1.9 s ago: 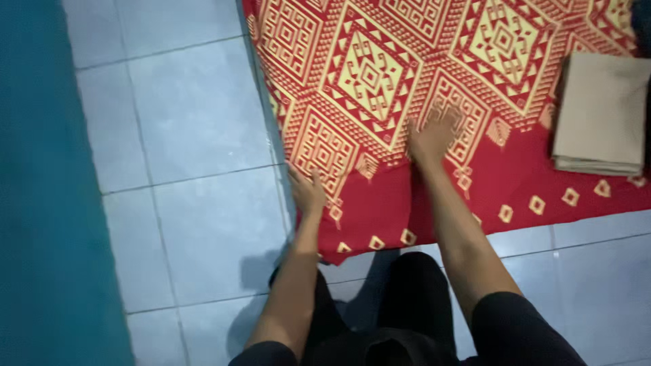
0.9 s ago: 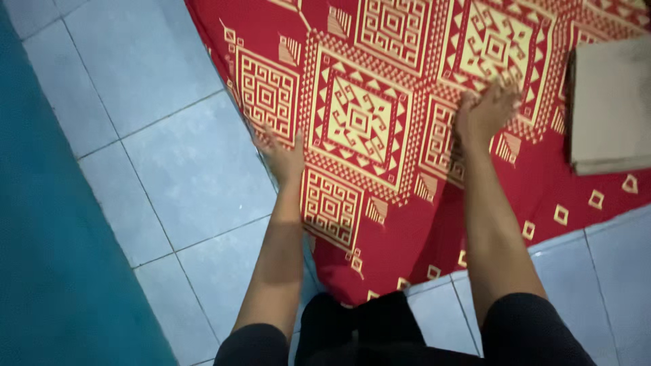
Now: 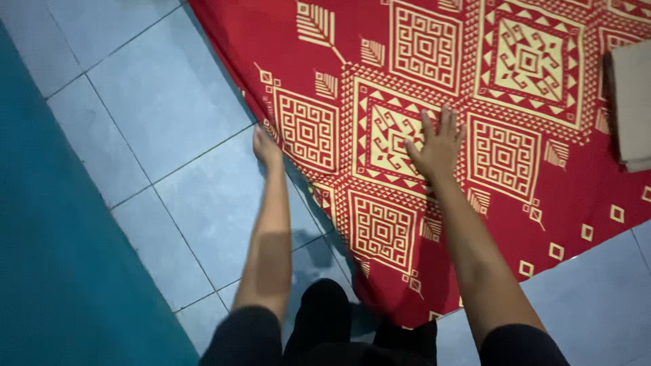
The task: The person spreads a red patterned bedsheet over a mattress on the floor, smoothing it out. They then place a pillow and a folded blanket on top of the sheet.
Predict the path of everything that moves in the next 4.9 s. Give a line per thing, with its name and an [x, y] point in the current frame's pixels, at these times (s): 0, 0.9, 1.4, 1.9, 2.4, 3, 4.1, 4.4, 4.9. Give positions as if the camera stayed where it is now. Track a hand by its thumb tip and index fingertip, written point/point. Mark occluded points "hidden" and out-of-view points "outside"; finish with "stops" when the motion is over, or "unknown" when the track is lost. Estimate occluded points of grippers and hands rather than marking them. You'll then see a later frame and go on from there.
red patterned bedsheet: [427, 122] [428, 109] [433, 80] [396, 71] [405, 46] [378, 61] [358, 54] [361, 42] outside
left hand: [259, 126]/[260, 124] [258, 81]/[244, 78] [313, 80]/[285, 60] [315, 84]/[288, 64] [314, 89]/[287, 67] [313, 71]/[307, 37] [334, 56]/[350, 24] [335, 56]/[352, 24] [298, 14]/[305, 11]
right hand: [405, 141]/[424, 110] [408, 146]/[426, 117] [404, 146]/[420, 121] [406, 146]/[423, 124] [423, 91]/[454, 80] [374, 106]/[405, 87] [358, 114]/[389, 122] [384, 88]/[395, 81] [305, 63]/[312, 36]

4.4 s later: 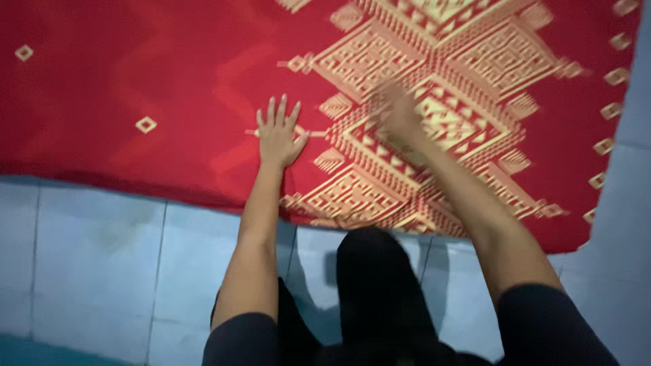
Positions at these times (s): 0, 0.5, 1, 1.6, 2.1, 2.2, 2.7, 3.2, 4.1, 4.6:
red patterned bedsheet: [320, 107] [270, 105] [261, 100] [260, 95] [281, 89] [282, 85] [281, 83] [243, 86] [196, 60] [194, 56]
left hand: [310, 133]/[299, 102] [261, 138]/[262, 130] [235, 169]/[241, 159] [274, 156]/[278, 117] [283, 110]/[268, 89] [311, 121]/[299, 88] [320, 133]/[313, 96] [184, 133]/[165, 104] [120, 110]/[90, 95] [169, 58]/[140, 34]
right hand: [372, 116]/[374, 104] [302, 163]/[288, 142] [339, 159]/[341, 142] [319, 137]/[335, 115] [484, 165]/[514, 172] [438, 131]/[467, 127] [517, 157]/[552, 170] [256, 123]/[254, 90] [236, 8]/outside [315, 54]/[354, 38]

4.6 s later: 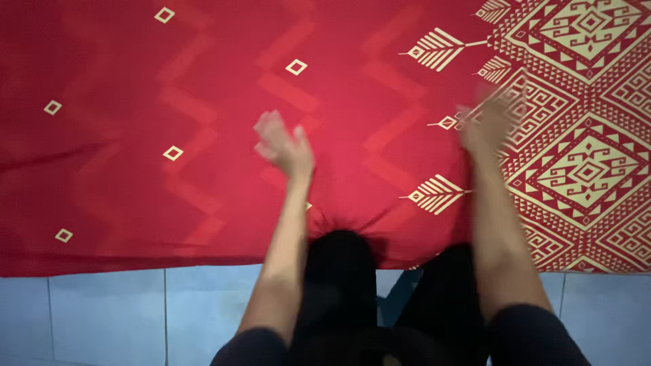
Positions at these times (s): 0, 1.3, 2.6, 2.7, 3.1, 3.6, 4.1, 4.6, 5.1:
red patterned bedsheet: [331, 127] [304, 112] [316, 126] [314, 130] [308, 126] [253, 139] [212, 129] [192, 131] [197, 163]
left hand: [300, 130]/[274, 114] [172, 127]/[143, 120] [254, 181]/[225, 164] [251, 195]/[219, 184] [253, 186]/[219, 176] [213, 211]/[192, 192] [173, 193]/[135, 187] [184, 194]/[138, 187] [146, 202]/[147, 200]
right hand: [465, 111]/[502, 89] [257, 149]/[247, 118] [351, 125]/[368, 95] [359, 126]/[376, 98] [360, 119]/[377, 90] [267, 243]/[250, 220] [180, 191]/[168, 178] [88, 208]/[83, 198] [197, 250]/[179, 232]

